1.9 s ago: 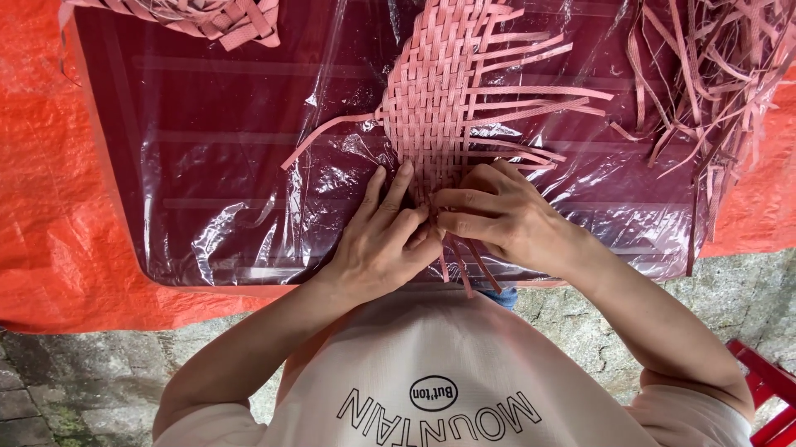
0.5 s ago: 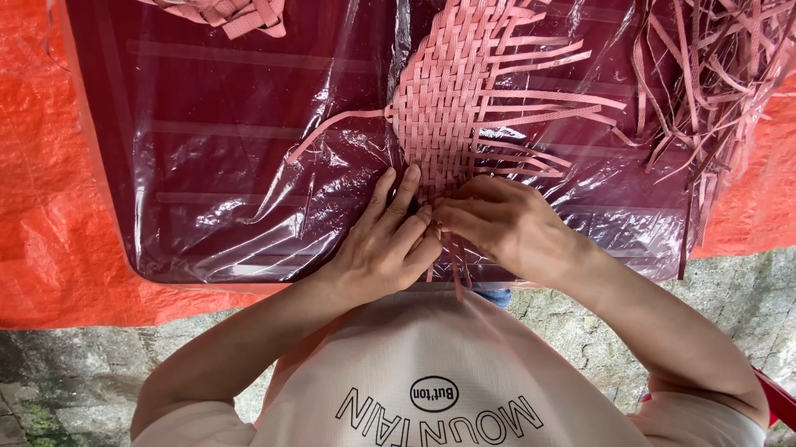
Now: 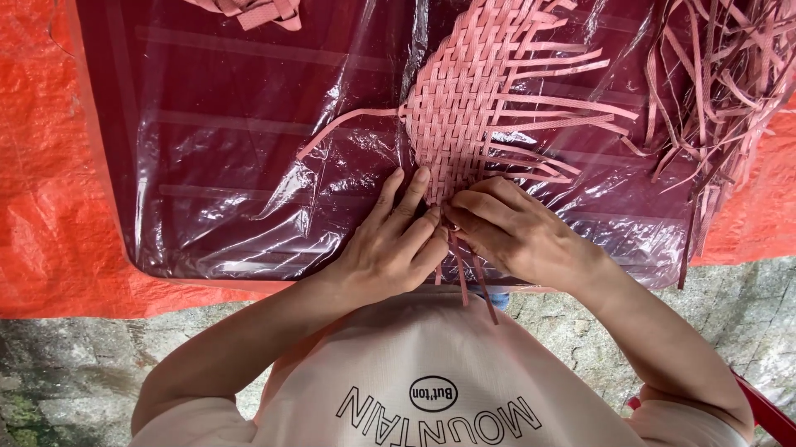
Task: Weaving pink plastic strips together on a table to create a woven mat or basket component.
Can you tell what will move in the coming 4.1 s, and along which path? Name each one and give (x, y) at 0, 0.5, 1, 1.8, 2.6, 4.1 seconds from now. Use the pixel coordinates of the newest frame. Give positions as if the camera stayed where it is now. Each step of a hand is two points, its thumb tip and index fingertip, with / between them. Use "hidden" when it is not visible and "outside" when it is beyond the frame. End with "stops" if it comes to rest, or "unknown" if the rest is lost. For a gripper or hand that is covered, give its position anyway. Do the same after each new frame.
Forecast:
right hand: (452, 230)/(453, 223) (450, 220)/(447, 216) (447, 216)/(450, 220) (453, 214)/(454, 220) (450, 222)/(447, 226) (449, 199)/(450, 190)

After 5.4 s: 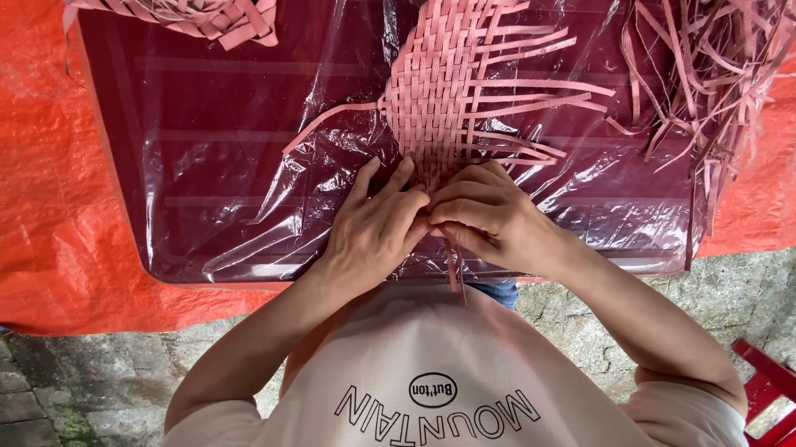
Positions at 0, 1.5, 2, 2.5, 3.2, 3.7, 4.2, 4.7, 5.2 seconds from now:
pink woven strip mat: (435, 94) (433, 95) (447, 34) (562, 187) (405, 131) (379, 104) (370, 93) (368, 89) (360, 88)
left hand: (431, 221)/(428, 204) (425, 210)/(428, 197) (471, 169)/(462, 174) (731, 190)/(695, 126) (494, 176)/(508, 152) (471, 138)/(480, 119) (458, 121)/(472, 82) (461, 182)/(479, 153) (450, 186)/(482, 154)
right hand: (438, 226)/(432, 225) (464, 239)/(452, 210) (526, 224)/(573, 111) (753, 147)/outside (544, 173)/(545, 139) (552, 145)/(525, 141) (513, 138)/(512, 139) (498, 115)/(491, 99) (482, 130)/(475, 130)

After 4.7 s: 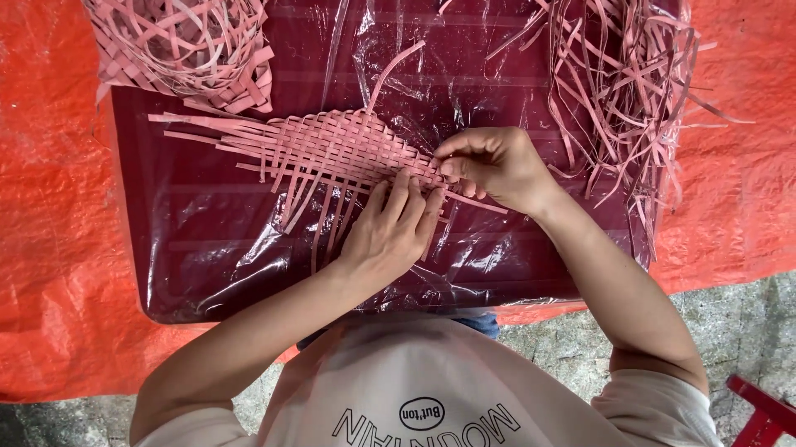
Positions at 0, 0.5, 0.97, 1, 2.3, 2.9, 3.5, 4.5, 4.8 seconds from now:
left hand: (423, 221)/(435, 197) (414, 226)/(438, 197) (413, 225)/(433, 202) (415, 225)/(432, 203) (412, 229)/(441, 194) (411, 227)/(442, 189) (415, 229)/(442, 191) (413, 203)/(414, 194) (409, 166)/(422, 163)
right hand: (444, 166)/(438, 154) (435, 178)/(430, 178) (428, 188)/(429, 195) (425, 190)/(425, 196) (440, 185)/(444, 192) (438, 174)/(434, 183) (439, 193)/(437, 192) (450, 186)/(439, 183) (442, 188)/(440, 188)

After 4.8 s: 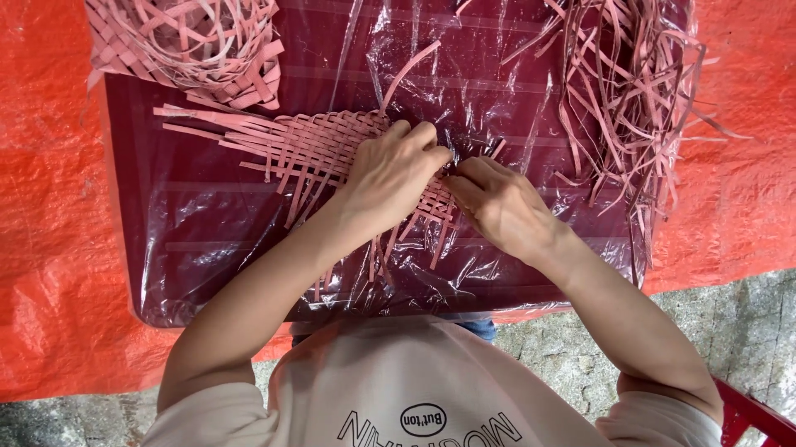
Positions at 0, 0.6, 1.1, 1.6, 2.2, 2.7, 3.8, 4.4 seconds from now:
pink woven strip mat: (340, 150) (341, 156) (339, 155) (339, 152) (336, 152) (335, 151) (329, 151) (354, 159)
left hand: (421, 169)/(434, 166) (407, 151)/(431, 153) (414, 162)/(421, 174) (430, 174)/(431, 179) (414, 168)/(426, 181) (427, 169)/(423, 186) (428, 142)/(438, 145) (408, 196)/(417, 185)
right hand: (453, 193)/(450, 192) (453, 203)/(452, 203) (454, 200)/(446, 193) (448, 198)/(445, 195) (440, 184)/(439, 186) (446, 186)/(445, 170) (461, 169)/(454, 163) (483, 201)/(483, 176)

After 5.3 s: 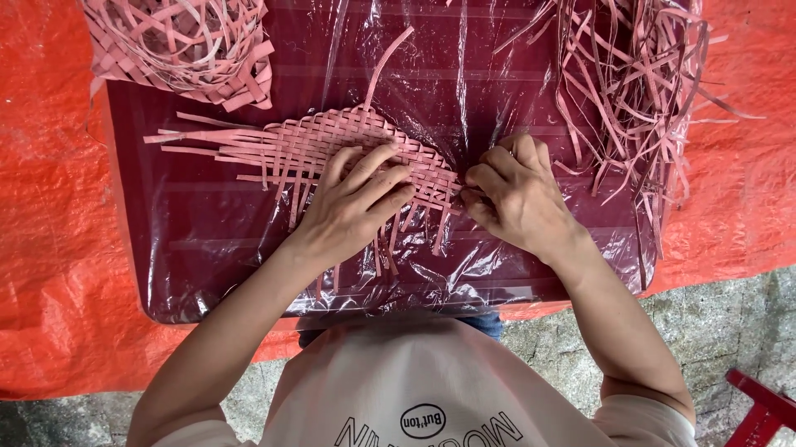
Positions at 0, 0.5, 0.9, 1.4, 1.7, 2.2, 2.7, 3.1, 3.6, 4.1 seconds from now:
left hand: (385, 195)/(407, 199) (392, 204)/(406, 199) (421, 231)/(444, 200) (413, 226)/(436, 202) (411, 228)/(436, 202) (406, 228)/(436, 200) (404, 228)/(435, 197) (402, 231)/(437, 197) (399, 221)/(437, 196) (399, 219)/(440, 198)
right hand: (477, 201)/(473, 181) (475, 212)/(465, 196) (463, 200)/(462, 198) (457, 202)/(458, 196) (460, 201)/(470, 198) (458, 192)/(470, 201) (454, 205)/(459, 197) (463, 190)/(446, 189) (441, 175)/(450, 202) (434, 193)/(466, 202)

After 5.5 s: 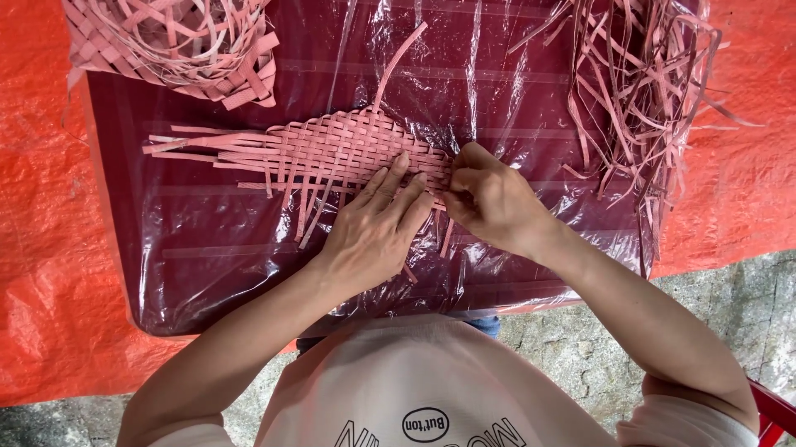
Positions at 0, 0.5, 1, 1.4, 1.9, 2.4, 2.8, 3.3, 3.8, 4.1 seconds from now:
left hand: (395, 220)/(432, 199) (421, 222)/(426, 203) (422, 222)/(427, 201) (417, 223)/(426, 200) (404, 223)/(425, 199) (418, 223)/(425, 200) (401, 220)/(425, 200) (408, 216)/(424, 205) stops
right hand: (450, 202)/(466, 208) (447, 200)/(459, 201) (457, 205)/(455, 198) (458, 208)/(461, 204) (458, 208)/(448, 205) (457, 216)/(458, 210) (449, 198)/(443, 196) (444, 192)/(447, 191) (465, 212)/(464, 205) (459, 201)/(455, 196)

